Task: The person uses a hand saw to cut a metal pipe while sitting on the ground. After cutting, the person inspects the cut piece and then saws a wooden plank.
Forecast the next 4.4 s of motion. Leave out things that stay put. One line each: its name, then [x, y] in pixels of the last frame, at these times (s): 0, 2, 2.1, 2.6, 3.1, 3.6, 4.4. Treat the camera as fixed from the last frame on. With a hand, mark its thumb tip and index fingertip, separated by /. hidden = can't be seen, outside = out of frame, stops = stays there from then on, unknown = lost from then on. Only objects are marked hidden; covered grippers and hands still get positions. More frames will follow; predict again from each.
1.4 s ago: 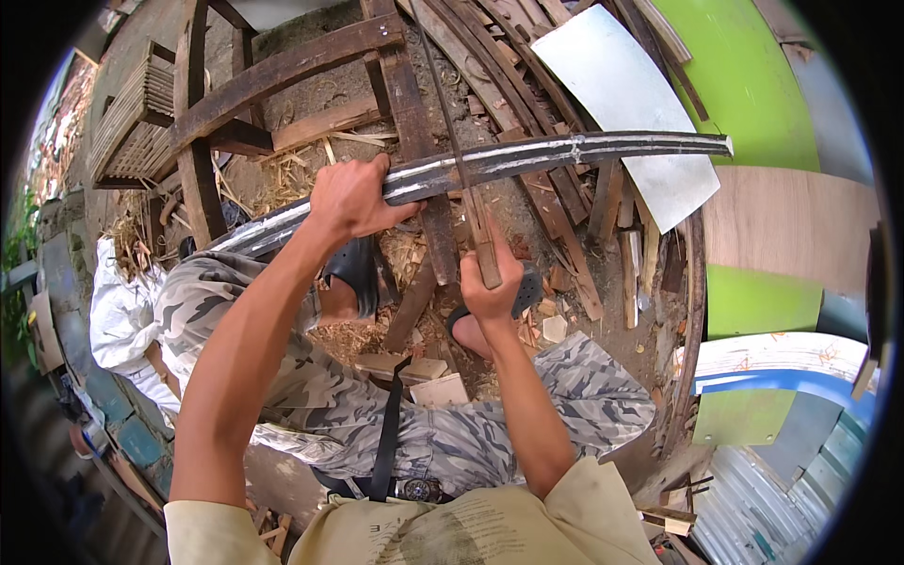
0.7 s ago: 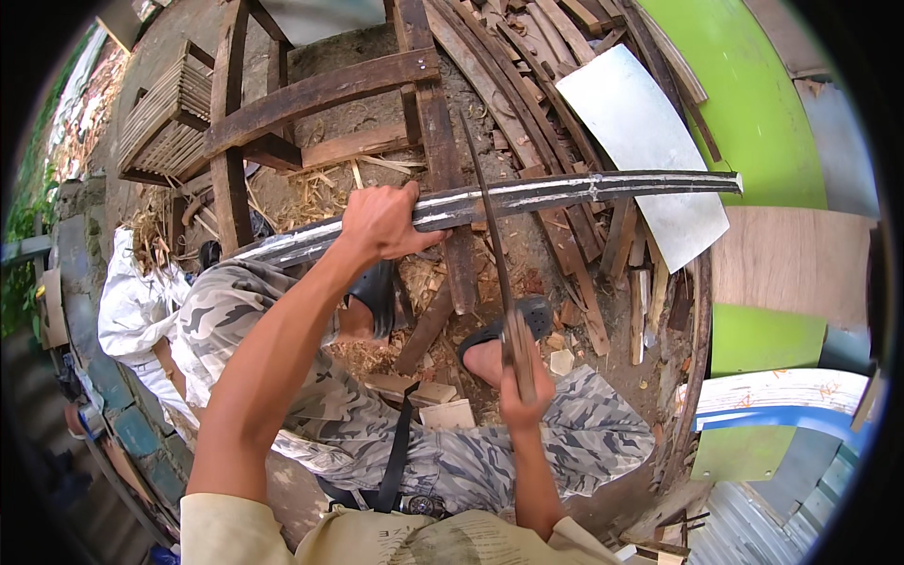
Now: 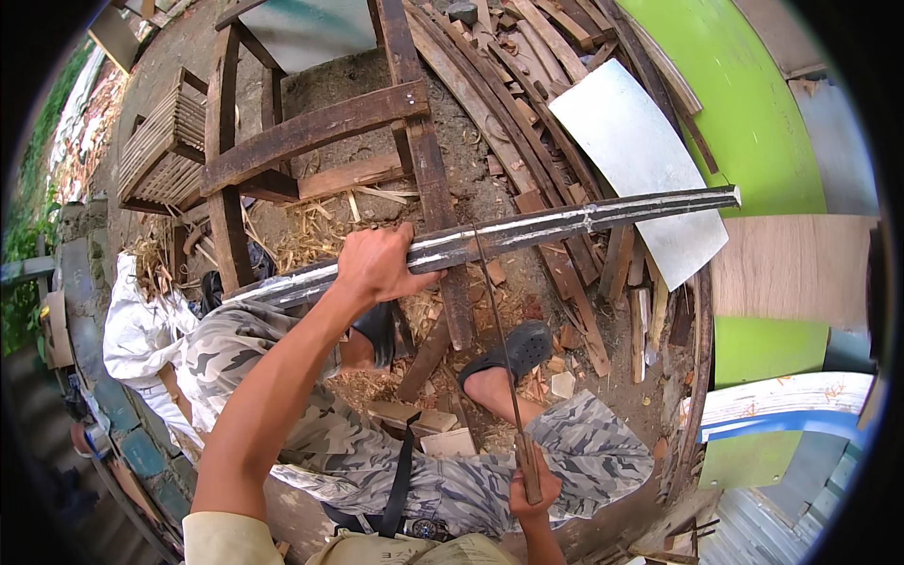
hand saw with wooden handle: [507, 362] [510, 362] [512, 373] [509, 360] [503, 328] [494, 281] [506, 343]
left hand: [435, 277]/[398, 253] [455, 283]/[403, 256] [454, 282]/[402, 257] stops
right hand: [524, 471]/[534, 435] [508, 397]/[518, 362] [518, 448]/[527, 417] [519, 469]/[531, 433] [510, 430]/[523, 395] [502, 391]/[519, 351] [520, 448]/[527, 416]

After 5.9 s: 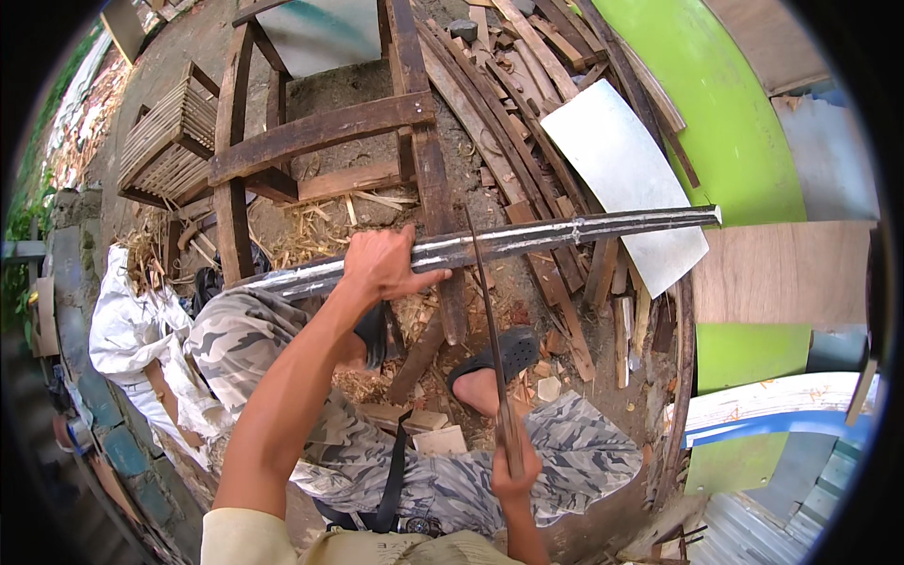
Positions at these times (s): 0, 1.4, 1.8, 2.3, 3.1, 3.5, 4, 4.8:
hand saw with wooden handle: [494, 339] [475, 242] [498, 353] [479, 223] [477, 220] [505, 361] [498, 348] [483, 270]
long dark plank with white stripes: [473, 247] [480, 240] [474, 242] [484, 227] [490, 231] [476, 250] [481, 244] [477, 283]
left hand: [446, 277]/[396, 252] [449, 272]/[402, 247] [449, 272]/[401, 248] [450, 255]/[399, 234] [442, 238]/[376, 250] [434, 239]/[376, 263] [419, 217]/[378, 250] [426, 247]/[390, 273]
right hand: [505, 447]/[513, 414] [491, 334]/[506, 298] [511, 450]/[521, 419] [487, 302]/[501, 264] [483, 309]/[502, 267] [523, 472]/[536, 432] [515, 452]/[527, 408] [483, 370]/[503, 327]

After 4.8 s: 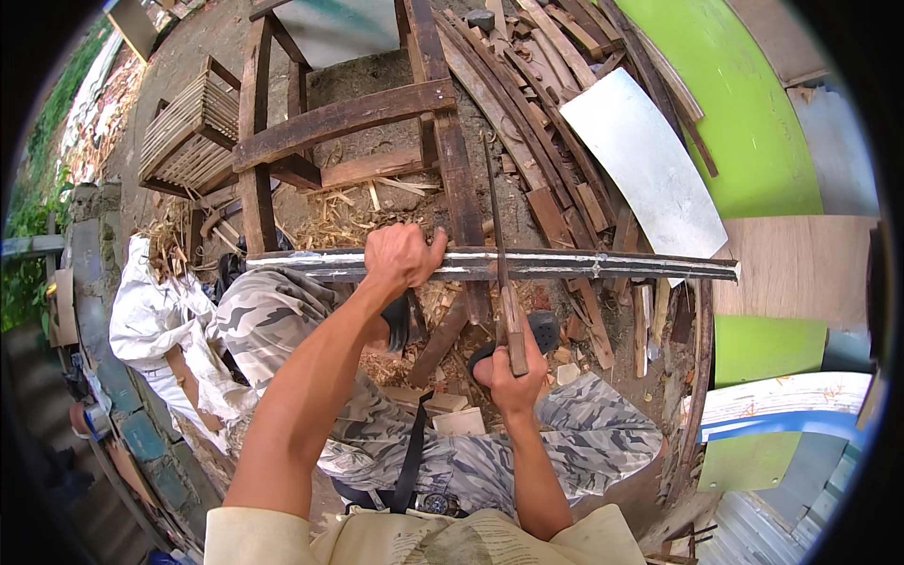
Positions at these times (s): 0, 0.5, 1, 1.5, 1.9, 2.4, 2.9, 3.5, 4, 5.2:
hand saw with wooden handle: [500, 250] [481, 203] [485, 205] [490, 209] [494, 236] [493, 237] [493, 232] [501, 254] [507, 274] [494, 221]
long dark plank with white stripes: [494, 264] [483, 204] [489, 208] [493, 214] [496, 234] [505, 221] [497, 220] [501, 228] stops
left hand: [444, 229]/[409, 255] [418, 184]/[384, 213] [419, 187]/[386, 214] [427, 193]/[396, 222] [428, 209]/[396, 233] [437, 218]/[394, 225] [430, 258]/[405, 228] [434, 262]/[410, 232] [433, 269]/[407, 239] [435, 269]/[410, 240]
right hand: [500, 349]/[520, 307] [490, 286]/[507, 243] [495, 290]/[508, 249] [502, 295]/[517, 254] [501, 325]/[520, 283] [495, 313]/[513, 271] [497, 309]/[515, 268] [513, 336]/[528, 296] [517, 346]/[527, 301] [505, 295]/[518, 254]

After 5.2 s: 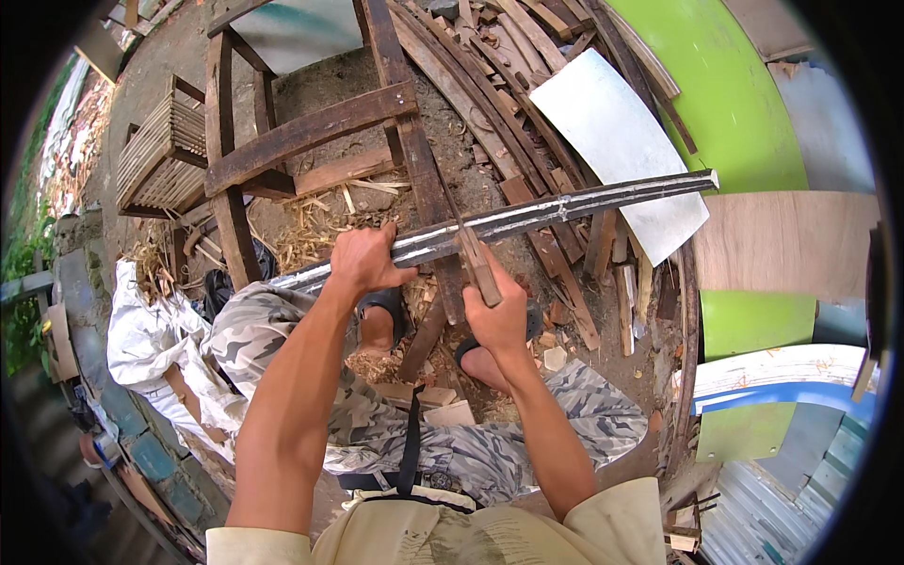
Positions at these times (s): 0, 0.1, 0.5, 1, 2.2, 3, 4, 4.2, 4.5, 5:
hand saw with wooden handle: [460, 226] [458, 242] [461, 236] [487, 293] [462, 235] [467, 269] [458, 205] [488, 306] [466, 228] [476, 261]
right hand: [477, 298]/[487, 256] [476, 313]/[488, 269] [490, 310]/[496, 264] [505, 361]/[509, 314] [483, 297]/[488, 255] [486, 348]/[496, 300] [470, 264]/[480, 228] [514, 398]/[520, 351] [482, 293]/[489, 250] [497, 330]/[502, 285]

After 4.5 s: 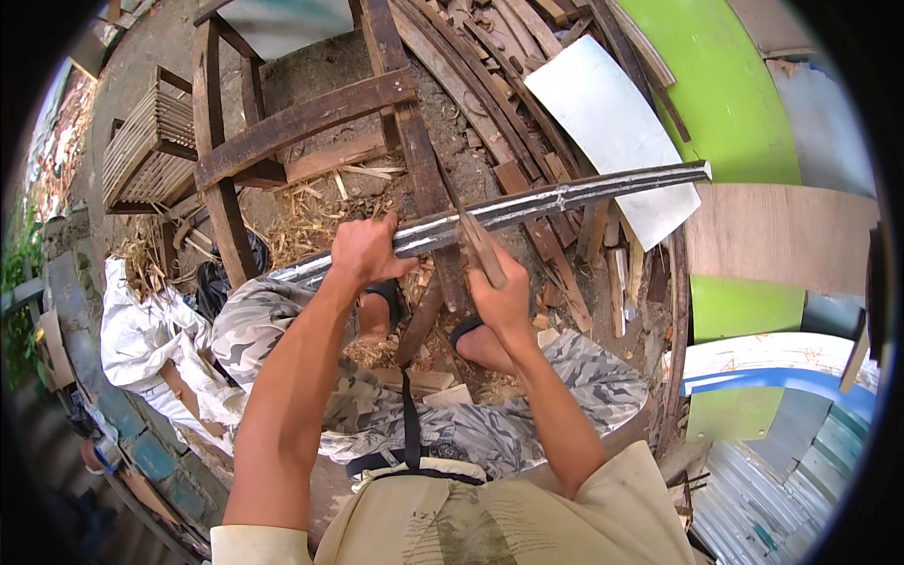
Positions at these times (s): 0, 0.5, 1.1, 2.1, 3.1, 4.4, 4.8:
hand saw with wooden handle: [463, 219] [473, 252] [465, 216] [490, 289] [492, 311] [459, 203] [451, 204]
long dark plank with white stripes: [470, 220] [470, 224] [471, 220] [467, 229] [466, 221] [462, 197] [457, 198]
left hand: [410, 263]/[384, 234] [413, 268]/[387, 240] [413, 266]/[388, 237] [413, 269]/[388, 238] [408, 263]/[383, 237] [402, 243]/[373, 218] [399, 246]/[371, 221]
right hand: [480, 283]/[486, 240] [495, 319]/[500, 275] [484, 287]/[490, 246] [516, 360]/[518, 317] [516, 406]/[524, 365] [472, 258]/[480, 219] [462, 262]/[473, 222]

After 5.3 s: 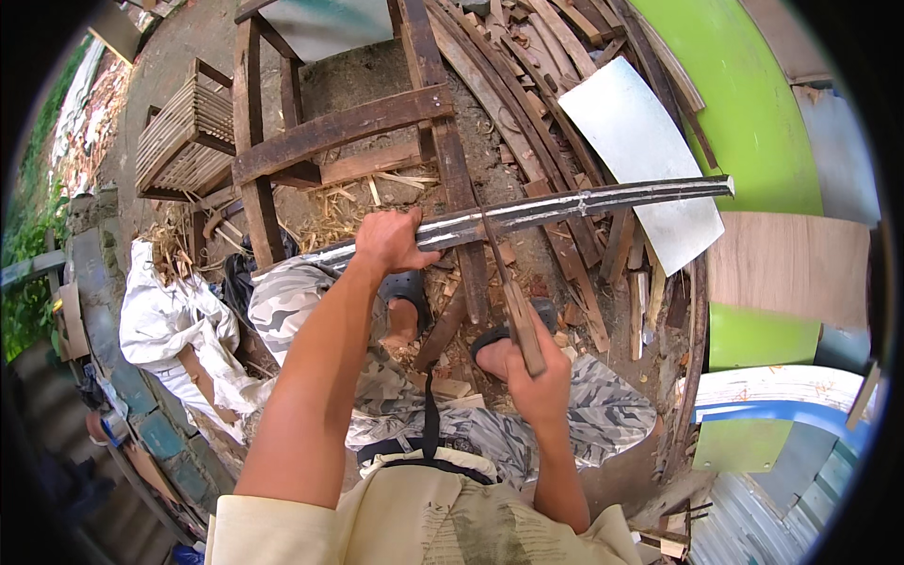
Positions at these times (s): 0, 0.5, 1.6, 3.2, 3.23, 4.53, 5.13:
hand saw with wooden handle: [503, 275] [518, 318] [532, 334] [493, 240] [492, 240] [524, 333] [508, 293]
right hand: [516, 350]/[530, 304] [534, 410]/[548, 363] [549, 431]/[567, 386] [500, 302]/[514, 261] [499, 303]/[513, 262] [533, 423]/[550, 371] [519, 372]/[533, 327]

